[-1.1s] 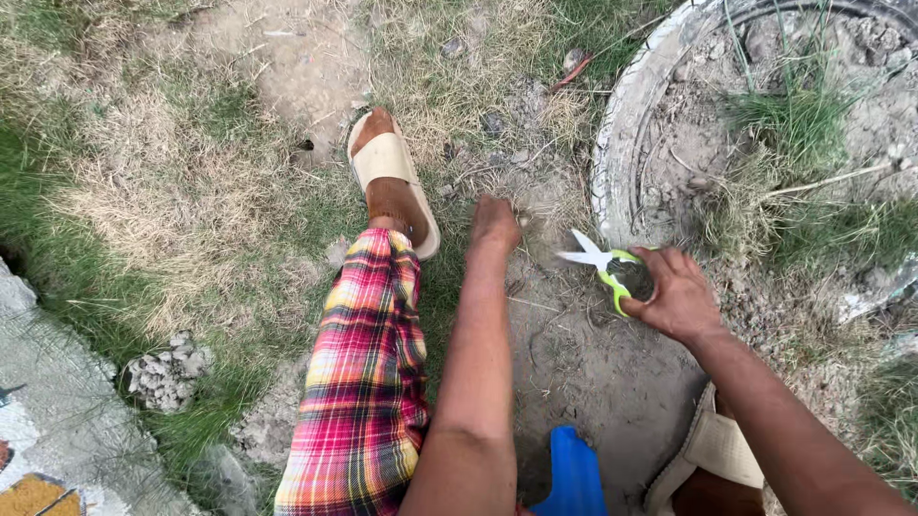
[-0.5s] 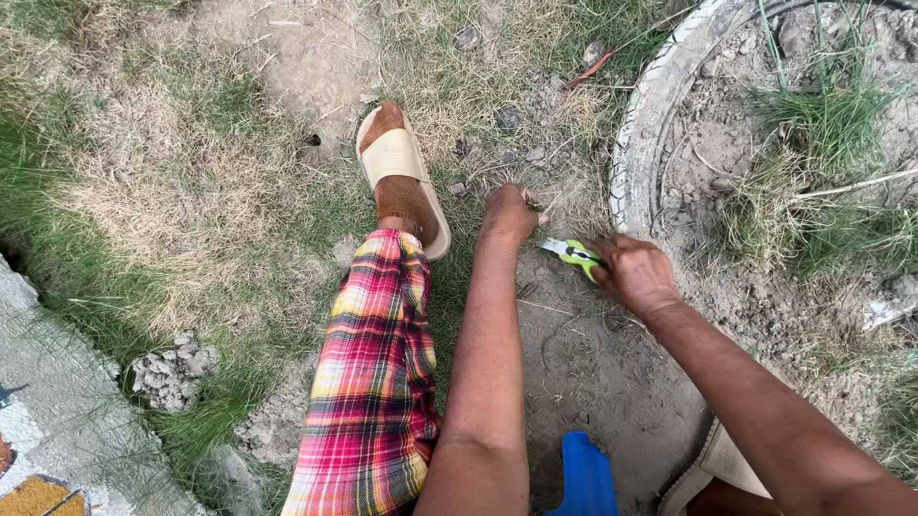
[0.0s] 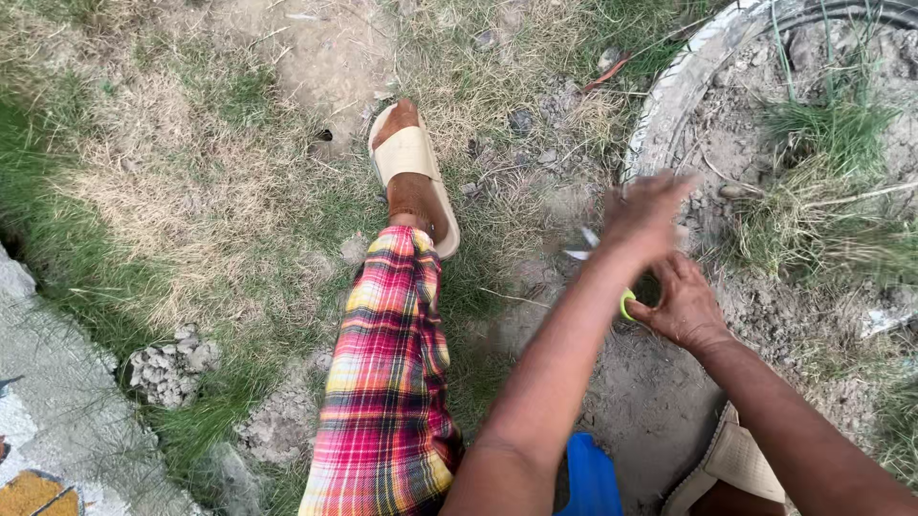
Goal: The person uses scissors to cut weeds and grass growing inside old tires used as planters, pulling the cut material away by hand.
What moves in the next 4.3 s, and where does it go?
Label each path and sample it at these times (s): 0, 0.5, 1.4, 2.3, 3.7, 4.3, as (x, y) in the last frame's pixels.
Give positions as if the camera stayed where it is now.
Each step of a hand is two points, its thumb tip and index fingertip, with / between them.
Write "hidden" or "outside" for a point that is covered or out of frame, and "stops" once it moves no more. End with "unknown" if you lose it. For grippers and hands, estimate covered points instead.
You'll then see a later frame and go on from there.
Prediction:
green-handled scissors: (602, 267) (579, 248) (594, 245) (625, 221) (679, 246) (878, 230)
small tuft of dry grass: hidden hidden (506, 206) (540, 168) (572, 172) hidden
left hand: (678, 234)/(701, 173) (502, 238)/(507, 225) (511, 215)/(515, 209) (545, 169)/(545, 163) (583, 185)/(583, 191) (664, 187)/(683, 141)
right hand: (626, 307)/(649, 257) (600, 282)/(600, 222) (606, 277)/(622, 233) (647, 254)/(647, 228) (691, 272)/(696, 245) (874, 286)/outside

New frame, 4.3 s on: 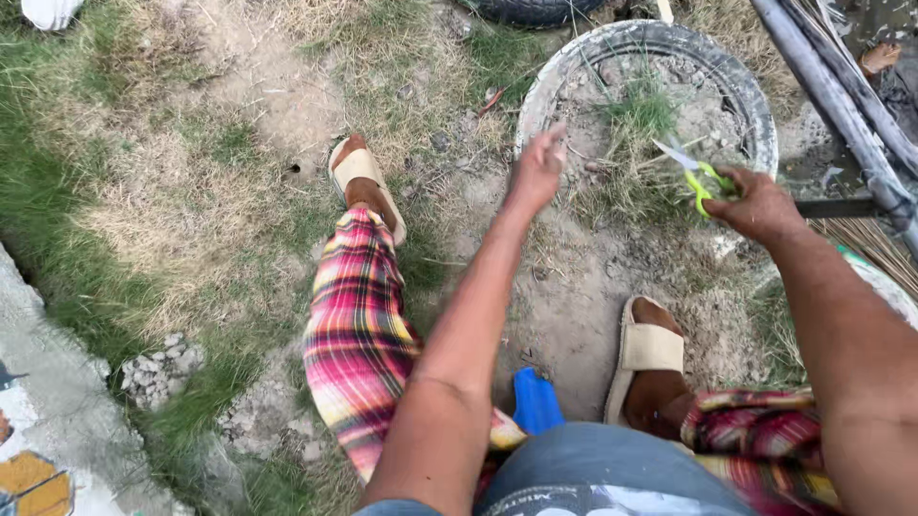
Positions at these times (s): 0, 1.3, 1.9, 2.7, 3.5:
green-handled scissors: (696, 173) hidden (458, 317) (501, 349) (477, 386)
left hand: (550, 162)/(556, 133) (453, 237)/(452, 218) (398, 407)/(403, 359) (454, 387)/(457, 371) (459, 386)/(463, 388)
right hand: (702, 209)/(728, 174) (661, 204)/(654, 148) (488, 313)/(450, 294) (526, 354)/(500, 326) (506, 389)/(474, 361)

